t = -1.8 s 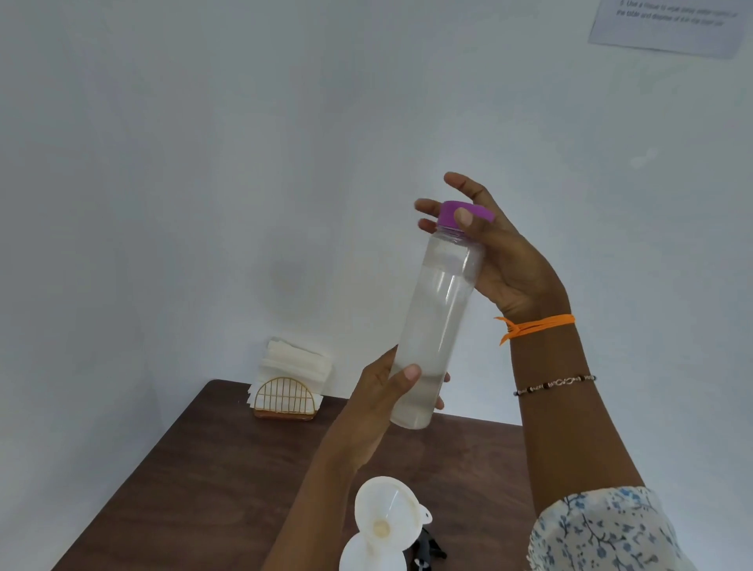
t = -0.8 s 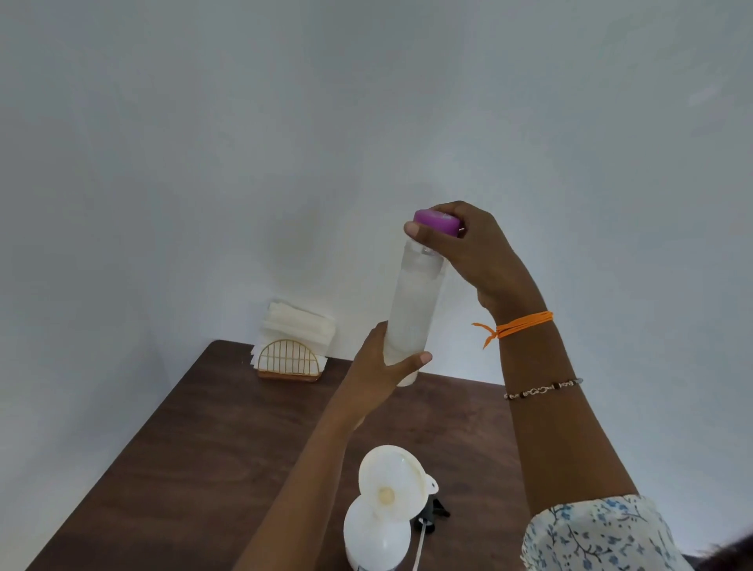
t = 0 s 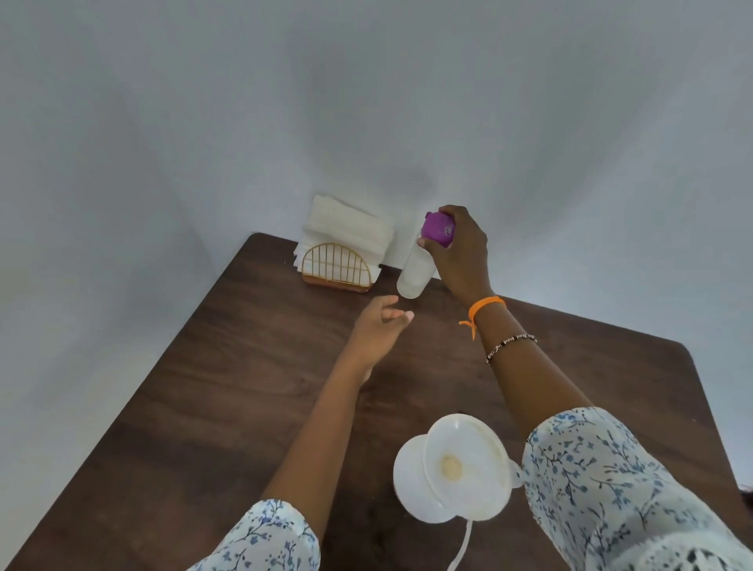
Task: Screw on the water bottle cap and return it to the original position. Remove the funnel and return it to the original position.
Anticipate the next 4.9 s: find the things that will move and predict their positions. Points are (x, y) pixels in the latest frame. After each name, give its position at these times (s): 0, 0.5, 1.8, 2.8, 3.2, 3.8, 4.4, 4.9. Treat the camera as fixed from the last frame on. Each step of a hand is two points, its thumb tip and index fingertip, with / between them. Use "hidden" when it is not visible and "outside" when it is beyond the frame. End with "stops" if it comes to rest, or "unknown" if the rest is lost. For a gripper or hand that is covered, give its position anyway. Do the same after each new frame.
purple bottle cap: (439, 228) (425, 219) stops
white plastic funnel: (466, 466) (466, 466) (470, 472) (512, 477) (509, 482) (503, 409) (458, 312) (455, 308)
white floral spray bottle: (418, 483) (418, 483) (436, 499) (436, 486) (436, 488) (431, 477) stops
left hand: (411, 311)/(399, 297) (396, 293)/(391, 282) (459, 500)/(461, 458) (448, 476)/(448, 442) (448, 478)/(452, 448) (430, 425)/(439, 407) (433, 352)/(439, 335) (430, 356)/(437, 340)
right hand: (417, 242)/(439, 214) (413, 236)/(429, 215) (491, 469)/(491, 445) (520, 480)/(524, 453) (523, 484)/(523, 457) (511, 416)/(508, 395) (481, 317)/(478, 307) (471, 315)/(475, 301)

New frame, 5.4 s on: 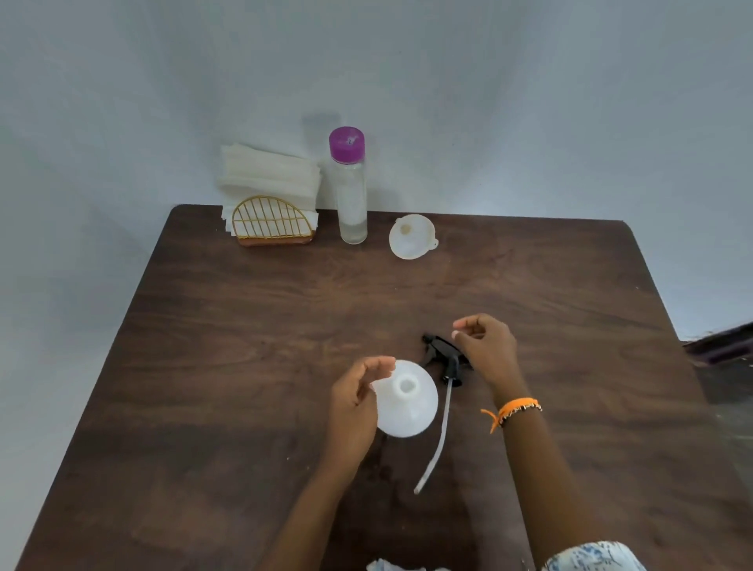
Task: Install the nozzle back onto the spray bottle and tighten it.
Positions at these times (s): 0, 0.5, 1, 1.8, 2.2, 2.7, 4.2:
white floral spray bottle: (404, 399) (406, 407) (407, 409) (408, 412) (407, 410) (408, 412) (405, 417)
black spray nozzle with tube: (446, 354) (443, 352) (460, 324) (465, 217) (435, 269) (410, 325) (402, 343)
left hand: (371, 392)/(395, 365) (408, 411)/(409, 373) (415, 395)/(411, 371) (412, 400)/(412, 372) (414, 397)/(410, 371) (413, 403)/(406, 369) (407, 410)/(409, 375)
right hand: (456, 332)/(454, 328) (442, 367)/(458, 393) (465, 350)/(472, 357) (467, 287)/(498, 256) (432, 325)/(458, 297) (405, 372)/(413, 351) (405, 396)/(401, 366)

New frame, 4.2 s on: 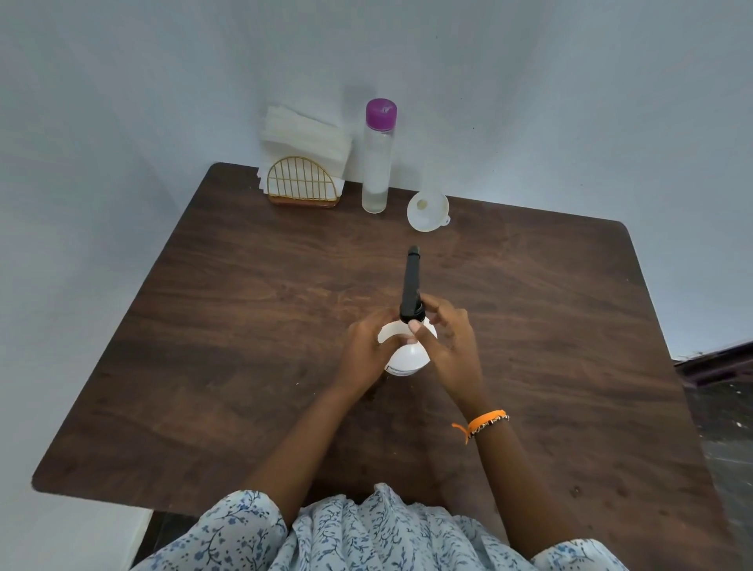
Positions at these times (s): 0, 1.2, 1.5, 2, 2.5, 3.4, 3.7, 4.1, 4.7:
black spray nozzle with tube: (412, 286) (429, 304) (420, 294) stops
right hand: (411, 322)/(411, 295) (396, 321)/(421, 308) (400, 316)/(408, 305) (395, 319)/(420, 305) (412, 327)/(410, 303) (400, 321)/(410, 304) (399, 319)/(420, 315) (398, 322)/(407, 306) (403, 316)/(406, 302)

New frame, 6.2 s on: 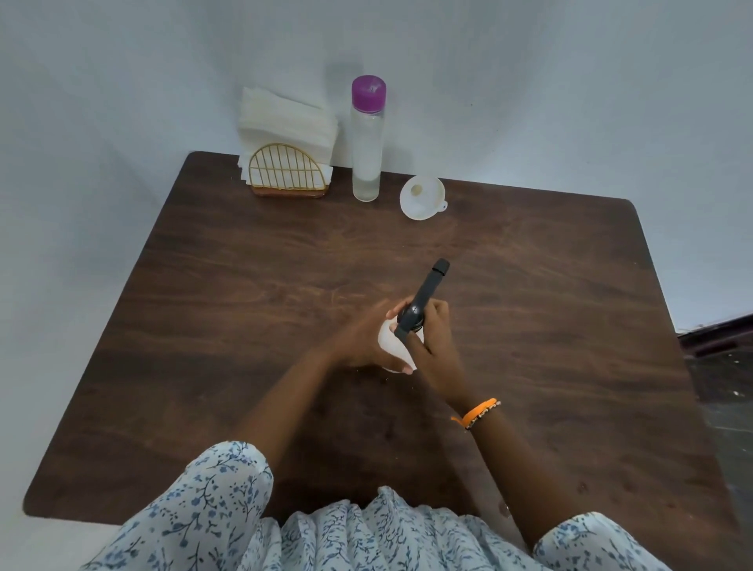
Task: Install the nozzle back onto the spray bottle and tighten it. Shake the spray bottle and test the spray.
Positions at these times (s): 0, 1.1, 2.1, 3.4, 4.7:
white floral spray bottle: (399, 345) (399, 342) (393, 334) (298, 396) (375, 413)
black spray nozzle with tube: (421, 299) (416, 296) (418, 290) (246, 310) (390, 304)
left hand: (411, 371)/(415, 317) (422, 372)/(392, 294) (430, 345)/(399, 278) (217, 366)/(218, 354) (317, 352)/(310, 333)
right hand: (396, 329)/(390, 320) (379, 325)/(384, 313) (390, 305)/(399, 307) (229, 340)/(234, 335) (364, 315)/(361, 326)

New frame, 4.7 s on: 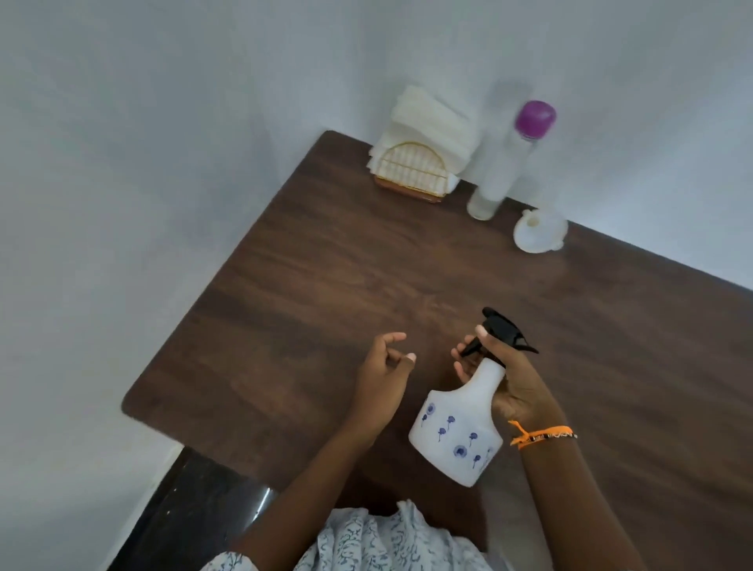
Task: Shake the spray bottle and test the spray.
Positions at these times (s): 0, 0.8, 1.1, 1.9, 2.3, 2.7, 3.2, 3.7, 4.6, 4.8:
white floral spray bottle: (459, 431) (563, 494) (568, 493) (570, 498) (571, 488) (557, 492) (564, 490) (564, 494) (564, 495) (565, 487)
black spray nozzle with tube: (501, 330) (621, 408) (626, 413) (629, 407) (608, 386) (603, 397) (617, 399) stops
left hand: (412, 353)/(410, 332) (537, 401)/(534, 381) (534, 400)/(533, 381) (531, 395)/(529, 377) (521, 387)/(521, 373) (523, 389)/(523, 375) (527, 390)/(527, 376) stops
right hand: (472, 332)/(462, 340) (586, 394)/(582, 403) (595, 395)/(589, 410) (597, 391)/(589, 405) (577, 379)/(573, 385) (565, 391)/(565, 400) (577, 391)/(578, 396) (574, 393)/(572, 396) (572, 396)/(575, 400) (576, 385)/(574, 395)

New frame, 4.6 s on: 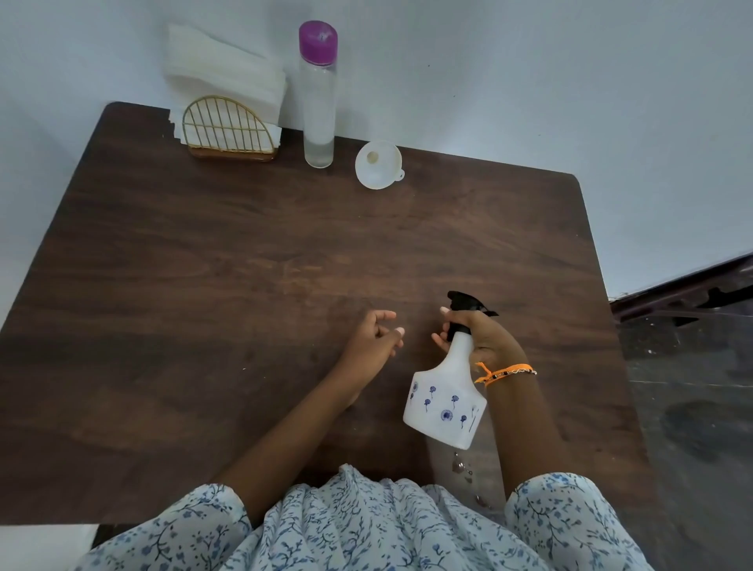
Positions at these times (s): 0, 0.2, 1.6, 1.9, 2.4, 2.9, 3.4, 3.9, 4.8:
white floral spray bottle: (447, 401) (445, 395) (432, 377) (452, 385) (451, 391) (443, 386) (448, 392) (451, 397) (459, 413)
black spray nozzle with tube: (467, 306) (466, 303) (456, 282) (450, 286) (465, 299) (469, 300) (479, 309) (477, 316) (495, 333)
left hand: (399, 326)/(397, 313) (398, 324)/(396, 312) (442, 377)/(416, 334) (461, 394)/(447, 349) (411, 331)/(401, 323) (415, 334)/(402, 323) (414, 333)/(401, 323) (415, 331)/(402, 322) (421, 338)/(407, 328)
right hand: (437, 313)/(439, 316) (436, 303)/(437, 312) (426, 282)/(427, 293) (425, 283)/(428, 305) (447, 288)/(442, 309) (448, 289)/(440, 309) (460, 296)/(449, 312) (456, 303)/(449, 317) (473, 319)/(463, 332)

